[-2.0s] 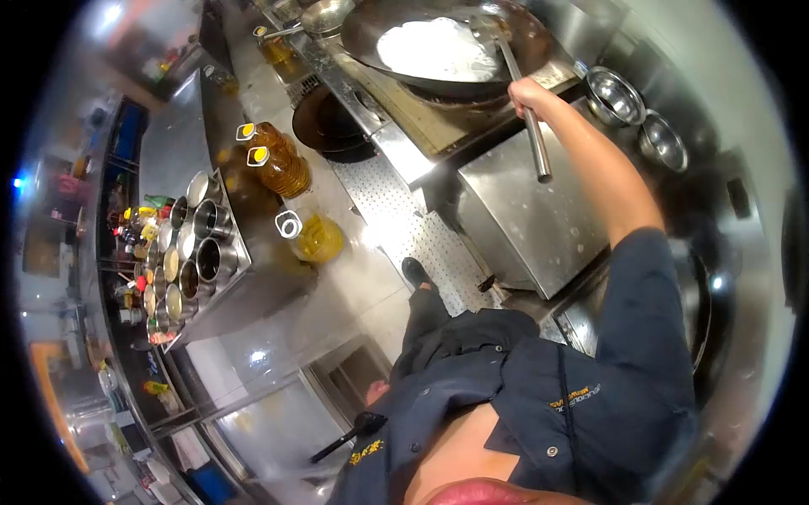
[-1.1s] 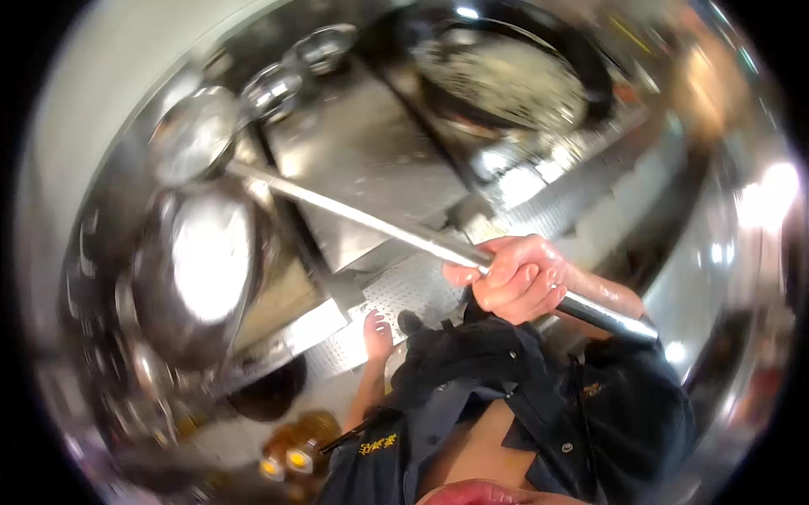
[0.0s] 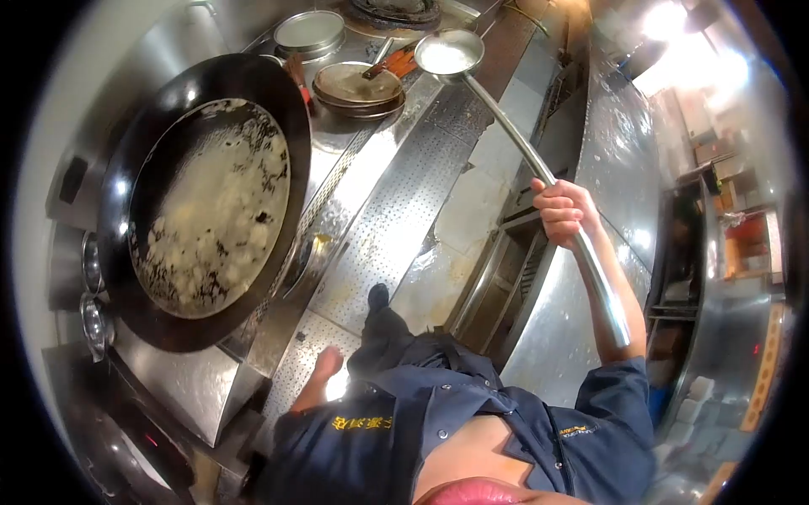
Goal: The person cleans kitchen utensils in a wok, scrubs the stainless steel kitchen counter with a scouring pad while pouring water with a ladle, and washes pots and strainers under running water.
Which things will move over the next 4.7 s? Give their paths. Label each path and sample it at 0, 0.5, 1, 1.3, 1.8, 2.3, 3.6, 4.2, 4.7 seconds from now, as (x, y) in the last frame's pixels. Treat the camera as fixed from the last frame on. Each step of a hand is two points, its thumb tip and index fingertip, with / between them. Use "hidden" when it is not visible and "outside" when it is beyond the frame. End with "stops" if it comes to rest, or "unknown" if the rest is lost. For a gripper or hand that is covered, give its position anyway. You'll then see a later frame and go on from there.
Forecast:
long-handled steel ladle: (516, 136) (518, 61) (498, 37) (471, 37) (462, 6) (485, 3) (455, 33) (497, 31) (430, 53)
bunch of wooden-handled mesh strainers: (369, 78) (369, 78) (369, 78) (369, 78) (369, 78) (376, 87) (424, 280) (400, 330) (355, 406)
left hand: (342, 357)/(338, 353) (414, 195)/(411, 187) (420, 76)/(416, 67) (423, 65)/(420, 59) (423, 61)/(413, 45) (419, 62)/(405, 53) (431, 219)/(428, 226) (375, 323)/(376, 329) (334, 434)/(328, 443)
right hand: (551, 188)/(543, 181) (537, 85)/(535, 84) (544, 56)/(538, 55) (540, 47)/(533, 49) (515, 11)/(507, 12) (538, 13)/(533, 14) (491, 46)/(494, 48) (542, 57)/(544, 55) (462, 87)/(451, 79)

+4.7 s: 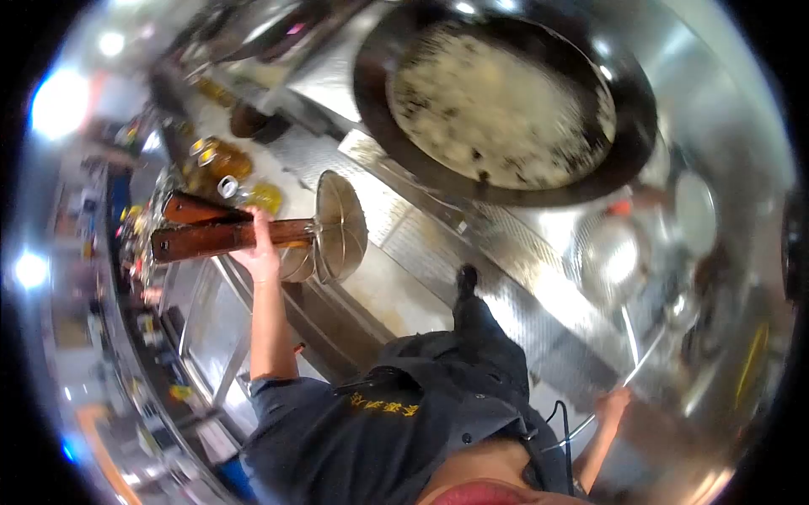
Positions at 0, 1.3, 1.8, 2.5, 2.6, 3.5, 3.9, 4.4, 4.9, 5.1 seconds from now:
long-handled steel ladle: (645, 359) hidden hidden hidden hidden hidden hidden hidden (521, 385) (521, 385)
bunch of wooden-handled mesh strainers: (293, 232) (249, 14) (252, 28) (246, 25) (250, 26) (257, 23) (257, 22) (255, 31) stops
single wooden-handled mesh strainer: hidden hidden hidden (284, 29) (294, 18) outside outside (269, 24) (259, 25) (259, 25)
left hand: (259, 214)/(251, 207) (223, 43)/(220, 27) (203, 61)/(201, 63) (211, 38)/(212, 40) (214, 40)/(214, 45) (218, 39)/(222, 40) (214, 41)/(222, 28) (211, 53)/(217, 45) (203, 77)/(206, 75) (231, 108)/(236, 107)
right hand: (601, 390)/(612, 379) (235, 31)/(237, 33) (233, 39)/(238, 37) (222, 45)/(229, 44) (228, 43)/(235, 40) (247, 23)/(252, 20) (226, 31)/(232, 23) (196, 60)/(207, 52) (209, 100)/(225, 96) (236, 169)/(250, 171)

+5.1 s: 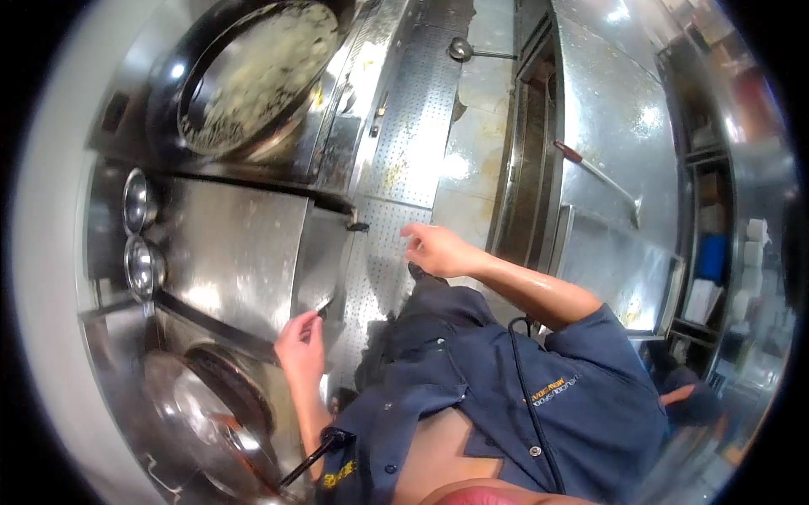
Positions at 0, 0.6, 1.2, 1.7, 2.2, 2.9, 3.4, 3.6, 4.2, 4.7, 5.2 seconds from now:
long-handled steel ladle: (478, 53) (478, 53) (478, 53) (473, 58) (434, 54) (470, 246) outside outside (214, 471) (234, 454) (245, 438)
bunch of wooden-handled mesh strainers: (217, 427) (217, 427) (217, 427) (217, 427) (217, 427) (217, 427) (217, 427) (217, 427) (232, 452) (224, 472) (224, 472)
left hand: (316, 323)/(312, 316) (396, 104)/(386, 93) (403, 26)/(383, 8) (403, 31)/(373, 17) (404, 23)/(383, 10) (440, 277)/(437, 277) outside (409, 483)/(404, 488) (279, 502)/outside (291, 495)/(280, 492) (282, 488)/(290, 489)
right hand: (407, 255)/(400, 237) (459, 80)/(455, 79) (479, 62)/(479, 64) (450, 60)/(452, 64) (433, 41)/(434, 45) (444, 154)/(411, 202) (424, 434)/(418, 427) (360, 500)/(357, 495) (231, 470)/(227, 464) (257, 480)/(237, 480) (293, 499)/(265, 487)

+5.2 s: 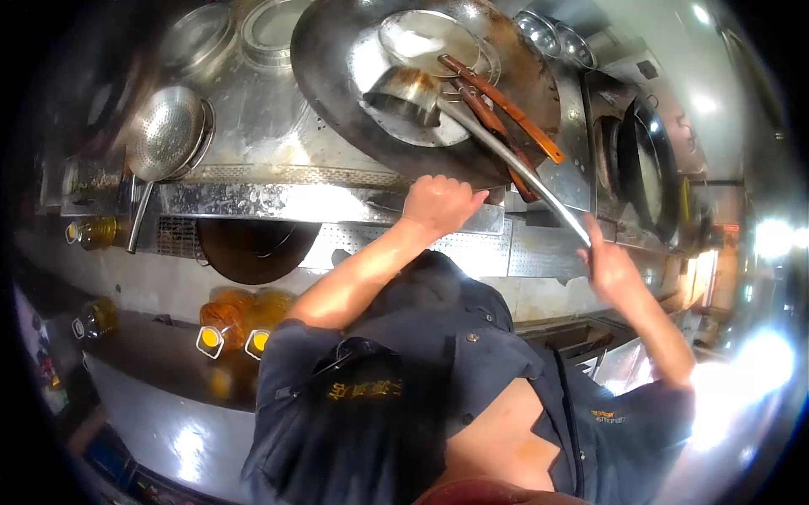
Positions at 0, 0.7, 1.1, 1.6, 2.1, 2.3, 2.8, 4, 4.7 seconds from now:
long-handled steel ladle: (487, 136) (511, 115) (495, 156) (571, 164) (631, 132) (622, 127) (606, 125) (583, 183) (589, 157)
bunch of wooden-handled mesh strainers: (461, 86) (461, 86) (461, 86) (461, 86) (466, 82) (458, 88) (444, 83) (415, 89) (415, 94)
left hand: (482, 195)/(457, 202) (484, 187)/(460, 200) (481, 186)/(458, 200) (527, 185)/(523, 173) (540, 158)/(519, 142) (508, 166)/(488, 116) (483, 153)/(464, 154) (371, 153)/(353, 131) (421, 162)/(393, 143)
right hand: (589, 253)/(592, 215) (600, 182)/(597, 158) (546, 242)/(546, 237) (624, 239)/(609, 237) (650, 182)/(649, 179) (633, 161)/(634, 159) (621, 176)/(619, 167) (614, 251)/(612, 243) (618, 232)/(615, 224)

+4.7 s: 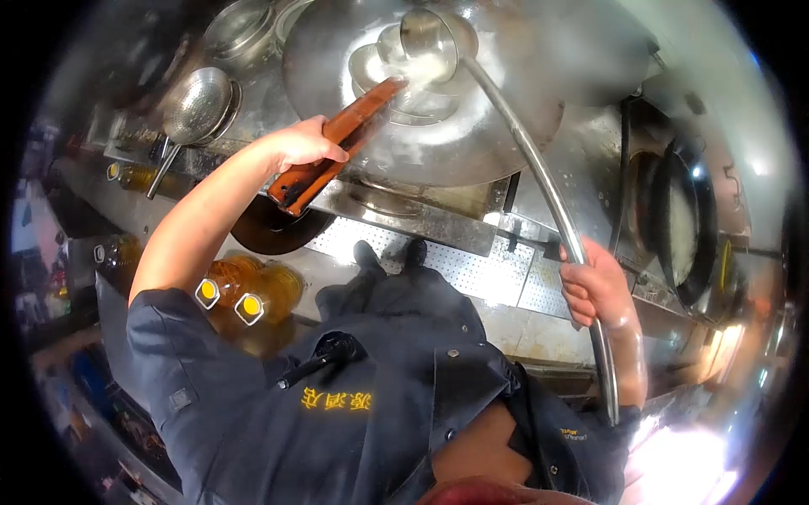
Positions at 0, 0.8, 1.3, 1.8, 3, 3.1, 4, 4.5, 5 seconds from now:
long-handled steel ladle: (537, 164) (243, 54) (256, 62) (236, 61) (326, 54) (336, 54) (243, 55) (233, 88) (494, 192)
bunch of wooden-handled mesh strainers: (386, 93) (421, 96) stops
left hand: (347, 157)/(338, 138) (250, 125)/(253, 110) (221, 186)/(226, 174) (232, 63)/(236, 60) unknown
right hand: (567, 270)/(565, 258) (241, 83)/(246, 84) (253, 78)/(256, 80) (252, 87)/(245, 83) unknown

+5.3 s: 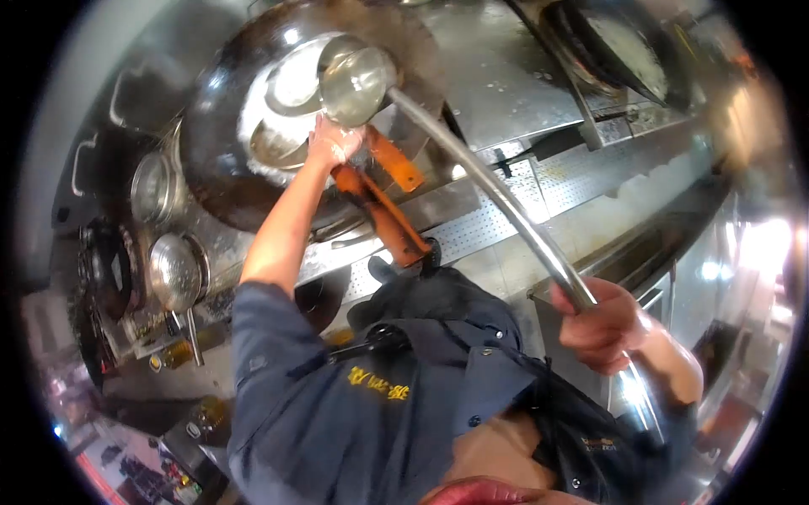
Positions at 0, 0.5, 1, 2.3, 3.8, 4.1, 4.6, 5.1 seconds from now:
long-handled steel ladle: (487, 183) (496, 124) (479, 151) (314, 129) (381, 202) (542, 204) (662, 212) (688, 199)
bunch of wooden-handled mesh strainers: (335, 158) (332, 134) (325, 110) (141, 239) (193, 222) (193, 222) (193, 222) hidden
left hand: (360, 125)/(351, 111) (361, 143)/(370, 148) (342, 102)/(359, 93) (175, 258)/(176, 260) (354, 208)/(357, 190) (508, 224)/(486, 165) (647, 235)/(640, 217) (684, 210)/(683, 211)
right hand: (574, 323)/(574, 310) (545, 238)/(550, 223) (540, 269)/(541, 256) (368, 242)/(369, 231) (411, 256)/(422, 260) (563, 300)/(563, 294) (659, 287)/(657, 287) (691, 235)/(694, 231)

